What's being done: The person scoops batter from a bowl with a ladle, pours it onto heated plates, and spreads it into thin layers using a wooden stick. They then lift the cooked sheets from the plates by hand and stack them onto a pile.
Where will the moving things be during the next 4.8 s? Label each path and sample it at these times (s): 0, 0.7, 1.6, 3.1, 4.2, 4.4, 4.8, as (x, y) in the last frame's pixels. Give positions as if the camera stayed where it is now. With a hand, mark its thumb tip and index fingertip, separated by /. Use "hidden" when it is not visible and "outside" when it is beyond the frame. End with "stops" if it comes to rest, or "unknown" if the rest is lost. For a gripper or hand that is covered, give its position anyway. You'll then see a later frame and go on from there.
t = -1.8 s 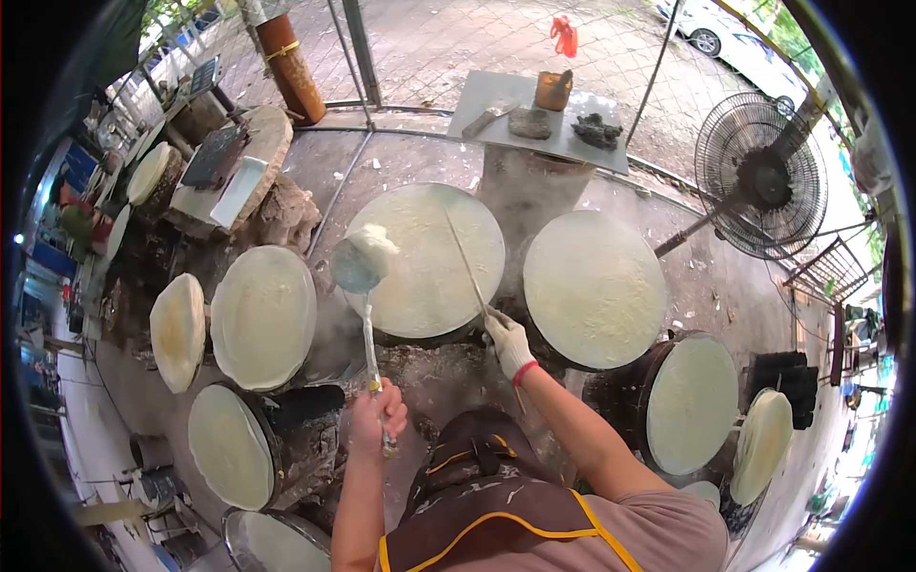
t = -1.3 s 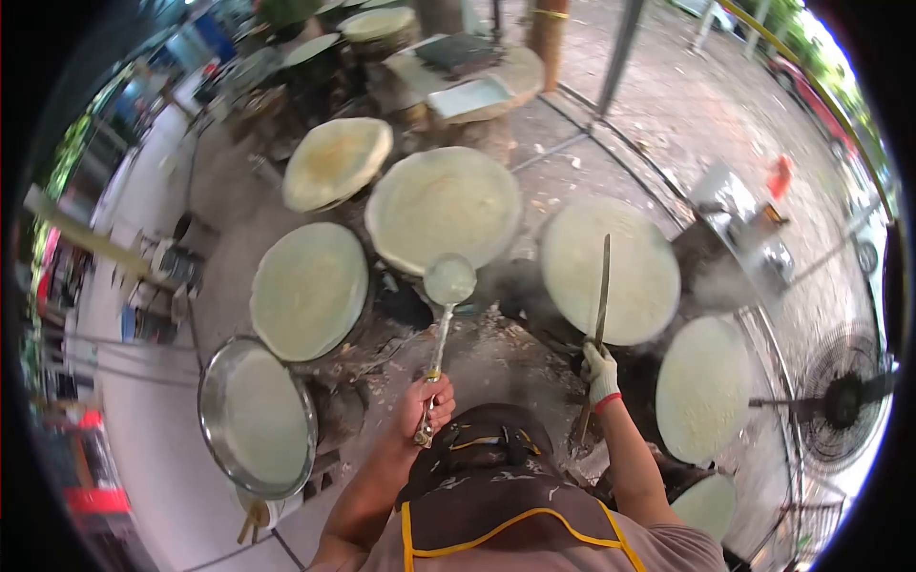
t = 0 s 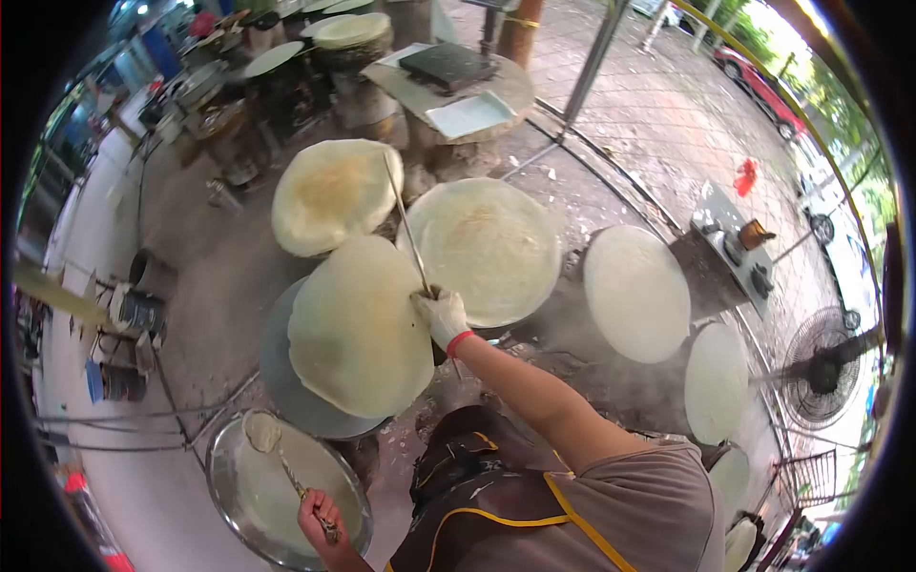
long-handled metal ladle: (286, 469) (337, 407) (279, 482) (294, 549) outside (189, 571) (284, 522)
flat wooden spreading stick: (421, 269) (561, 233) (254, 89) (281, 480) (174, 560) (215, 538) (347, 461)
thin round pancake sheet: (361, 327) (480, 247) (328, 169) hidden hidden hidden hidden
thin round pancake sheet: (481, 252) hidden (355, 166) (334, 194) stops
left hand: (308, 492)/(311, 500) (357, 442)/(359, 444) (304, 494)/(309, 502) (315, 560)/(319, 562) outside outside (330, 550)/(333, 558)
right hand: (420, 296)/(424, 295) (554, 247)/(558, 252) (299, 98)/(301, 82) (295, 481)/(298, 474) (180, 563)/(184, 564) (219, 541)/(220, 537) (363, 466)/(357, 461)

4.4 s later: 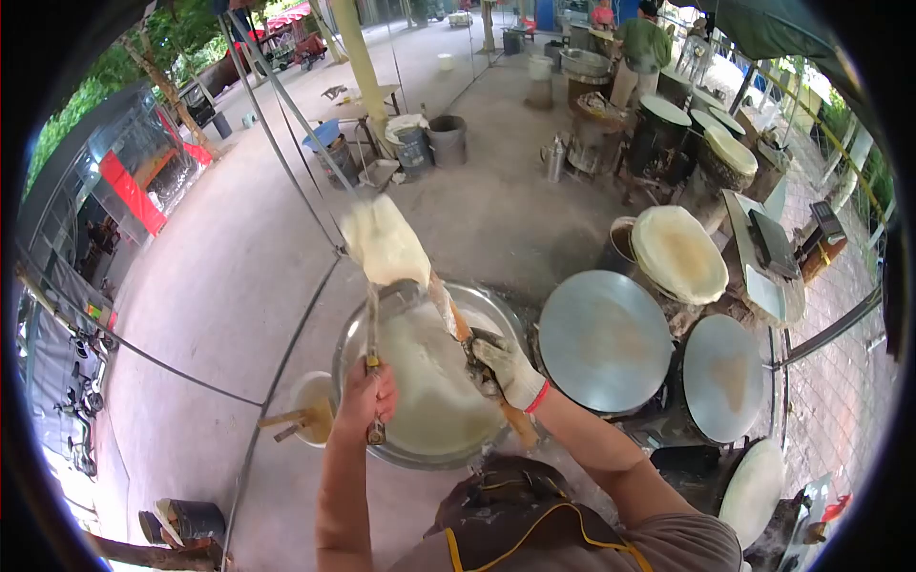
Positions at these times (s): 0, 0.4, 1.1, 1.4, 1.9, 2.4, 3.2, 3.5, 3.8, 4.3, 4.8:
long-handled metal ladle: (374, 315) (588, 394) (790, 394) (767, 388) (749, 360) (737, 331) (710, 333) (696, 327) (707, 324) (693, 344) (688, 411)
flat wooden spreading stick: (465, 336) (626, 405) (757, 442) (747, 447) (746, 413) (735, 416) (745, 373) (741, 374) (754, 379) (743, 375) (745, 397)
left hand: (388, 362)/(387, 369) (583, 444)/(577, 452) (779, 407)/(779, 408) (750, 413)/(748, 408) (727, 366)/(729, 361) (714, 344)/(717, 332) (672, 339)/(693, 327) (668, 354)/(672, 340) (694, 366)/(693, 361) (685, 391)/(679, 386) (669, 458)/(667, 442)
right hand: (476, 343)/(463, 340) (635, 417)/(623, 412) (747, 469)/(755, 455) (742, 457)/(742, 453) (742, 423)/(738, 422) (731, 420)/(730, 421) (743, 389)/(738, 388) (741, 385)/(737, 386) (755, 390)/(750, 388) (752, 390)/(744, 395) (752, 410)/(746, 412)

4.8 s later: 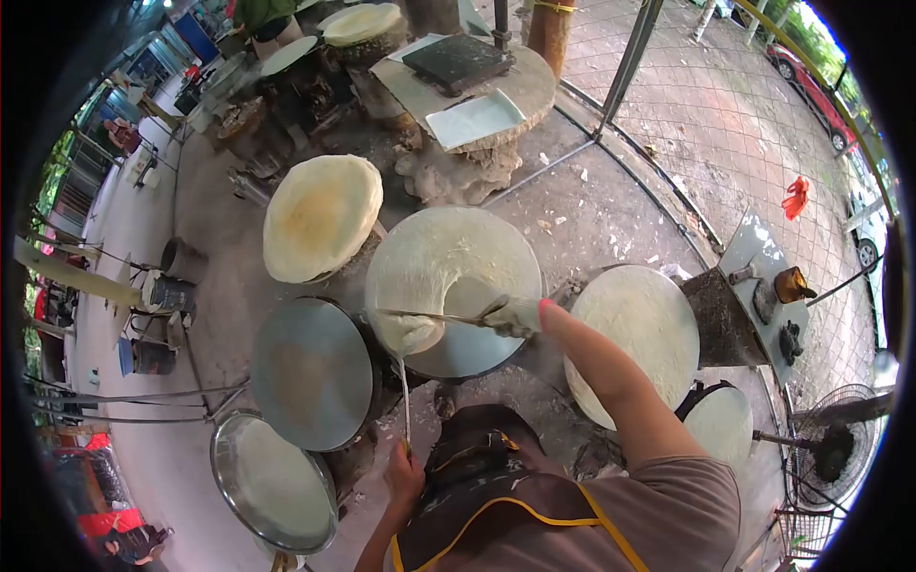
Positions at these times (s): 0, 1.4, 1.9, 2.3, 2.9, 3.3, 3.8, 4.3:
long-handled metal ladle: (405, 389) (235, 450) (264, 466) (327, 480) (366, 470) (375, 460) (398, 450) (410, 441)
flat wooden spreading stick: (461, 319) (382, 391) (450, 394) (494, 385) (518, 383) (505, 368) (510, 338) (513, 317)
left hand: (415, 456)/(402, 443) (262, 500)/(263, 490) (286, 518)/(285, 504) (348, 530)/(355, 518) (387, 525)/(389, 511) (379, 508)/(384, 497) (396, 494)/(404, 488) (410, 474)/(416, 476)
right hand: (488, 323)/(484, 328) (376, 405)/(385, 399) (442, 403)/(450, 397) (492, 407)/(493, 403) (530, 410)/(533, 401) (510, 384)/(513, 370) (510, 351)/(509, 340) (518, 332)/(515, 327)

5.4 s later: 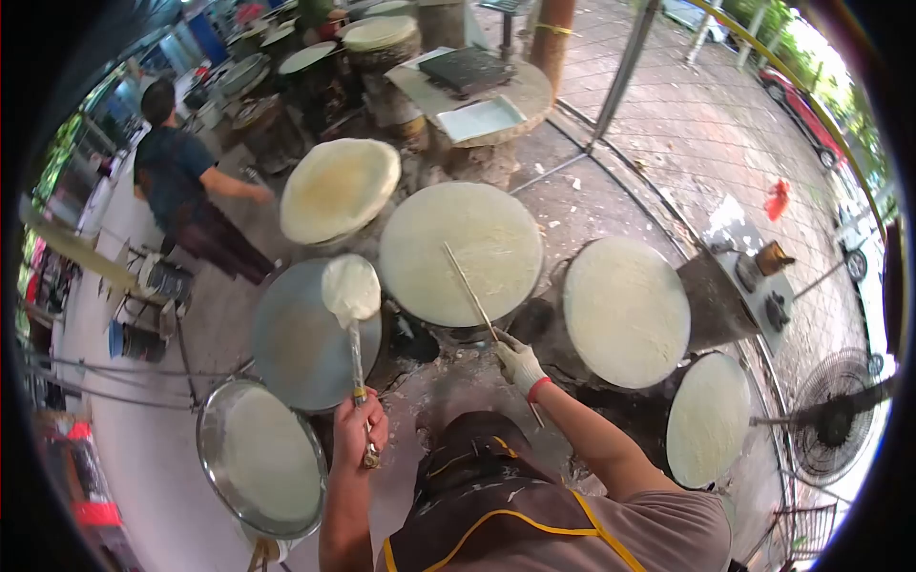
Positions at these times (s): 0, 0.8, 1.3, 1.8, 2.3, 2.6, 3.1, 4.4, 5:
long-handled metal ladle: (355, 350) (279, 315) (256, 321) (244, 356) (249, 387) (240, 411) (238, 457) (268, 492) (255, 533)
flat wooden spreading stick: (488, 325) (350, 334) (319, 336) (320, 331) (302, 331) (312, 316) (302, 349) (352, 376) (300, 443)
left hand: (367, 396)/(374, 394) (279, 354)/(273, 343) (257, 368)/(248, 346) (241, 410)/(234, 383) (251, 440)/(243, 416) (259, 460)/(245, 446) (274, 478)/(268, 471) (294, 518)/(292, 510) (274, 556)/(275, 553)
right hand: (497, 345)/(494, 331) (355, 349)/(361, 341) (319, 347)/(325, 339) (327, 342)/(331, 337) (307, 339)/(309, 335) (317, 323)/(317, 321) (324, 342)/(327, 347) (363, 384)/(366, 386) (297, 453)/(306, 446)

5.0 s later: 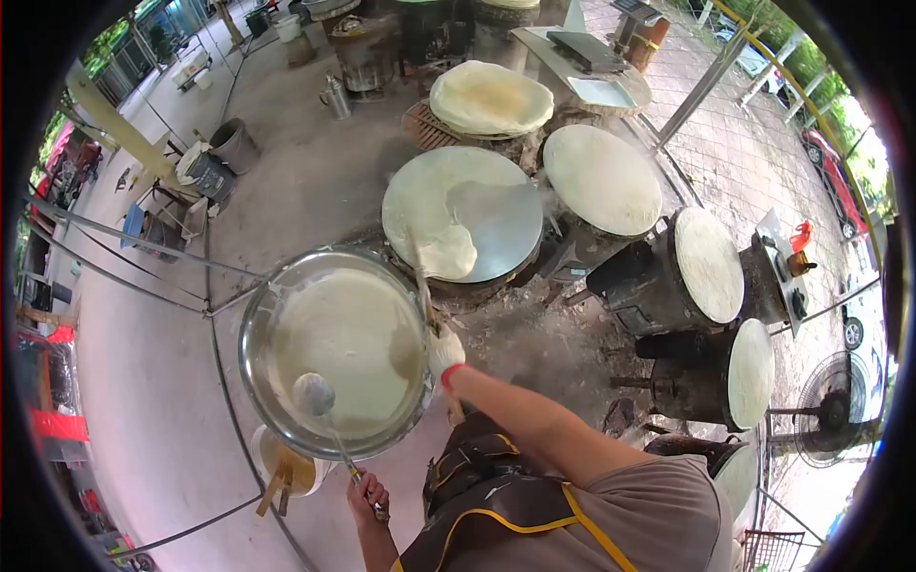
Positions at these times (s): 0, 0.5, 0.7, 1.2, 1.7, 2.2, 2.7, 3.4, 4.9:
long-handled metal ladle: (338, 440) (353, 425) (373, 413) (477, 352) (474, 339) (457, 344) (483, 317) (473, 284) (714, 427)
flat wooden spreading stick: (432, 319) (493, 304) (490, 325) (551, 249) (545, 203) (531, 228) (527, 224) (536, 234) (699, 546)
thin round pancake sheet: (739, 479) (739, 479) (739, 479) (739, 479) (739, 479) (739, 479) (739, 479) hidden (713, 491)
left hand: (362, 474)/(363, 470) (375, 463)/(376, 453) (397, 453)/(399, 443) (501, 398)/(502, 387) (496, 384)/(495, 376) (469, 383)/(471, 377) (499, 359)/(501, 355) (498, 319)/(500, 332) (698, 439)/(695, 444)
right hand: (430, 330)/(435, 326) (489, 315)/(488, 313) (494, 341)/(492, 338) (558, 263)/(558, 263) (549, 210)/(549, 210) (546, 243)/(542, 238) (533, 234)/(528, 231) (552, 242)/(544, 244) (702, 540)/(694, 545)

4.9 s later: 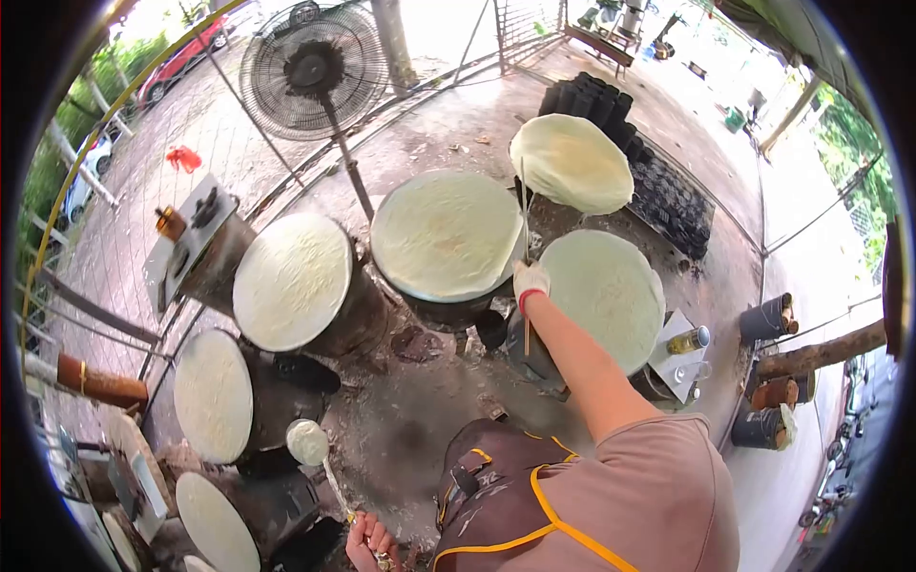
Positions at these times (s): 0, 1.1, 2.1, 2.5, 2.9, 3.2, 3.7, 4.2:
long-handled metal ladle: (335, 486) (432, 378) (432, 402) (423, 383) (431, 388) (431, 412) outside outside
flat wooden spreading stick: (527, 255) (639, 354) (713, 232) (654, 74) (572, 177) (581, 190) (396, 475) outside
thin round pancake sheet: (448, 236) (639, 287) (722, 256) (669, 147) hidden hidden hidden hidden
thin round pancake sheet: (601, 302) (601, 302) (635, 257) (645, 159) (579, 152) (576, 163) stops
left hand: (356, 518)/(362, 530) (422, 409)/(415, 425) (430, 434)/(425, 440) (432, 414)/(431, 425) (447, 415)/(448, 433) (458, 440)/(459, 451) outside outside
right hand: (516, 259)/(526, 261) (642, 327)/(639, 329) (695, 259)/(693, 253) (662, 94)/(659, 90) (592, 180)/(588, 178) (579, 187)/(579, 186) (434, 468)/(409, 462) outside

